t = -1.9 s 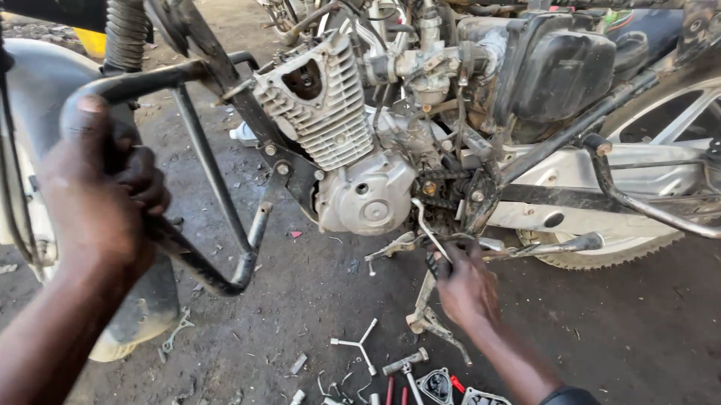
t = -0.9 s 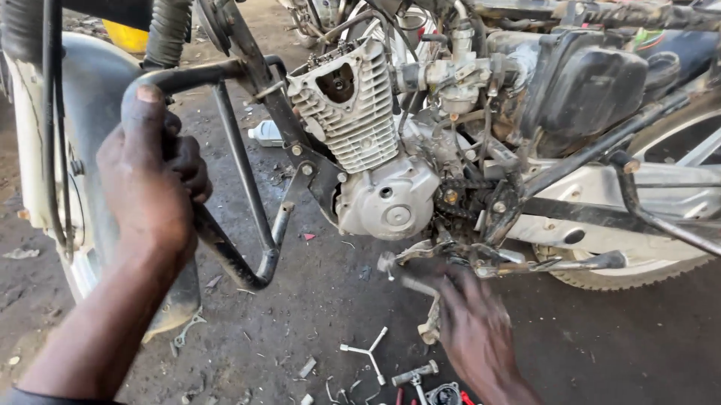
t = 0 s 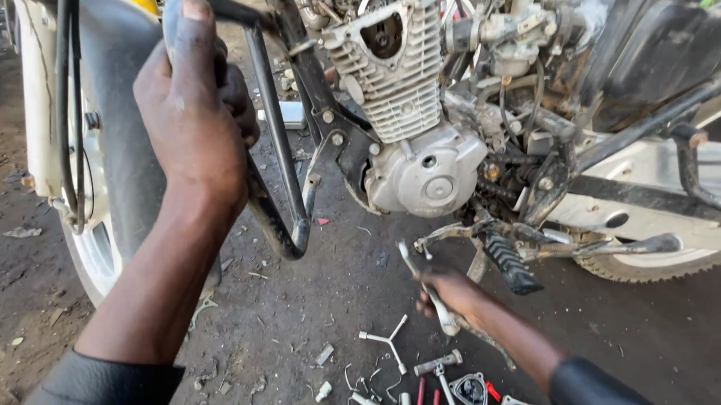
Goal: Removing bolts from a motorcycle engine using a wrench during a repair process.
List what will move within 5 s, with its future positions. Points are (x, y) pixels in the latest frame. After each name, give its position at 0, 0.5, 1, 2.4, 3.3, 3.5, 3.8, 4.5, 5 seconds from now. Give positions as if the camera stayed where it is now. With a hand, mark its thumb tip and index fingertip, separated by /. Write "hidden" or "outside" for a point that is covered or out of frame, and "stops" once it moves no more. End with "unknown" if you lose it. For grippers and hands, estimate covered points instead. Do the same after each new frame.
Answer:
offset ring wrench: (428, 289) (406, 267) (418, 264) (409, 261) (411, 242) (412, 244) (409, 248) (414, 264) (415, 263)
left hand: (191, 8)/(204, 82) (211, 66)/(178, 93) (214, 76)/(195, 94) (196, 88)/(181, 95) (209, 65)/(191, 98) (213, 70)/(181, 102) (199, 69)/(176, 103) (205, 48)/(191, 96) (206, 39)/(188, 91)
right hand: (418, 276)/(411, 280) (407, 260)/(395, 248) (418, 257)/(408, 246) (413, 258)/(399, 251) (418, 249)/(407, 247) (414, 254)/(407, 248) (407, 250)/(404, 261) (414, 262)/(395, 264) (417, 264)/(397, 254)

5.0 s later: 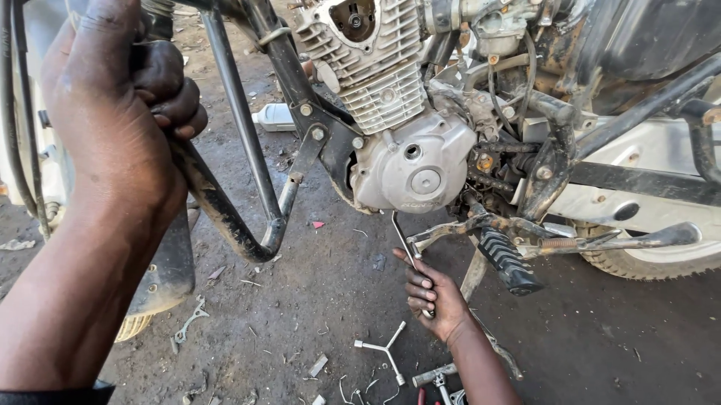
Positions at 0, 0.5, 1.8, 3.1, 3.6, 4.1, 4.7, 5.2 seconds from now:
left hand: outside/(116, 51) outside/(141, 47) outside/(151, 36) (142, 21)/(137, 70) (139, 33)/(139, 78) (153, 30)/(147, 51) (167, 43)/(149, 63) (148, 34)/(147, 27)
right hand: (413, 260)/(393, 251) (416, 257)/(402, 251) (413, 261)/(400, 255) (412, 266)/(401, 256) (414, 266)/(405, 256) (415, 267)/(407, 258) stops

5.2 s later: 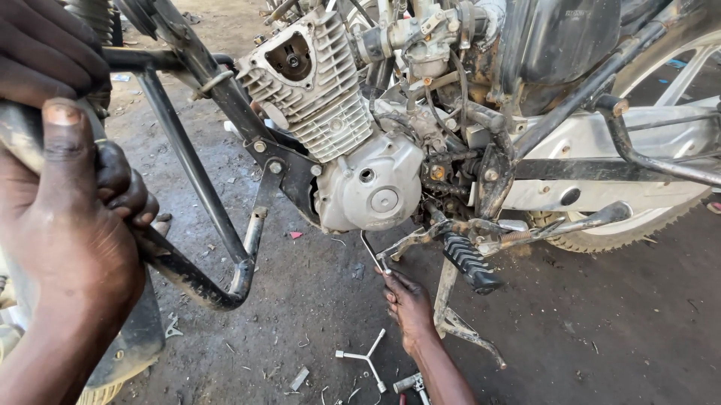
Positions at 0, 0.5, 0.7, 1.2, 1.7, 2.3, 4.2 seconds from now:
offset ring wrench: (380, 268) (383, 267) (381, 267) (381, 262) (380, 262) (366, 267) (367, 261)
left hand: (65, 112)/(66, 100) (192, 258)/(204, 238) (267, 295)/(245, 285) (366, 240)/(359, 228) (361, 237)/(361, 231) (368, 245)/(366, 227) (353, 257)/(355, 238)
right hand: (385, 281)/(382, 266) (387, 279)/(380, 268) (386, 278)/(379, 268) (386, 269)/(378, 265) (390, 270)/(382, 267) (371, 273)/(361, 269) outside

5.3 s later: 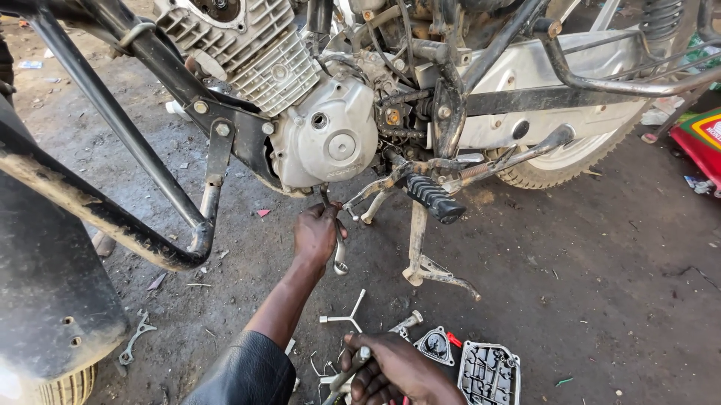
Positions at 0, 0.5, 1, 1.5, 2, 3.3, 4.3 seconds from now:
offset ring wrench: (335, 230) (333, 226) (334, 231) (330, 231) (340, 230) (336, 228) (352, 231)
L-shaped socket wrench: (341, 382) (359, 358) (373, 340) (359, 320) (351, 315) (358, 324) (351, 340)
left hand: (321, 222)/(329, 211) (334, 210)/(342, 217) (330, 211)/(337, 207) (324, 205)/(330, 209) (317, 224)/(317, 238) (325, 198)/(337, 211) (332, 221)/(319, 182)

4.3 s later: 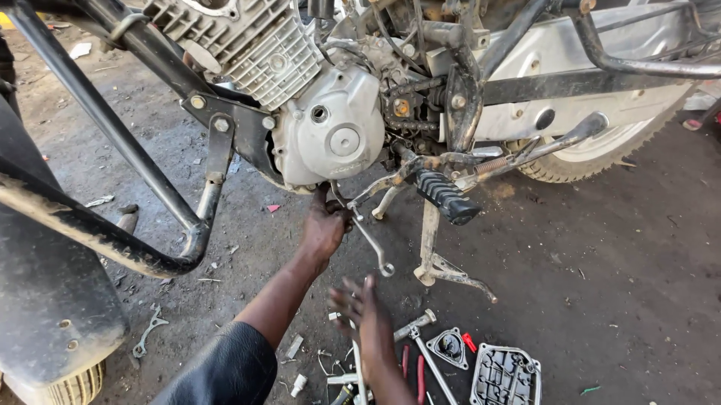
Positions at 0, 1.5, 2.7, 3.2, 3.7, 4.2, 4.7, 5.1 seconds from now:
offset ring wrench: (363, 230) (357, 206) (362, 223) (374, 203) (385, 198) (385, 202) stops
left hand: (341, 220)/(329, 179) (346, 217)/(330, 179) (348, 212)/(328, 184) (343, 211)/(328, 186) (347, 214)/(327, 177) (343, 213)/(328, 177) (344, 206)/(332, 179) (340, 194)/(337, 181)
right hand: (372, 282)/(349, 283) (358, 208)/(363, 225) (365, 219)/(360, 230) (382, 214)/(374, 202) (386, 207)/(386, 199) (393, 208)/(398, 219) (413, 204)/(416, 211) (438, 215)/(425, 205)

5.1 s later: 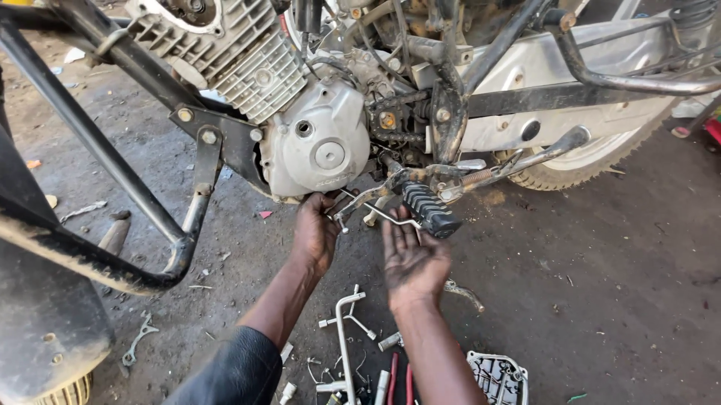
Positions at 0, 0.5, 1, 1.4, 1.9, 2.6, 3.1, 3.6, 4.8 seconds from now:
offset ring wrench: (381, 213) (383, 211) (399, 211) hidden hidden (380, 207) (382, 210) (379, 208) (386, 211)
long T-shaped socket wrench: (394, 341) (394, 341) (394, 341) (394, 341) (394, 341) (394, 341) (434, 376) (433, 348) (457, 309)
left hand: (332, 204)/(329, 191) (346, 188)/(391, 200) (394, 193)/(401, 198) (404, 186)/(389, 199) (419, 170)/(413, 190) (364, 178)/(383, 200) (365, 182)/(386, 194) (364, 181)/(387, 202) (370, 179)/(387, 207)
right hand: (427, 228)/(414, 217) (423, 203)/(445, 220) (437, 190)/(439, 196) (431, 197)/(436, 210) (429, 186)/(431, 205) (340, 393)/(361, 380) (412, 372)/(421, 367) (425, 315)/(413, 312) (448, 250)/(430, 271)

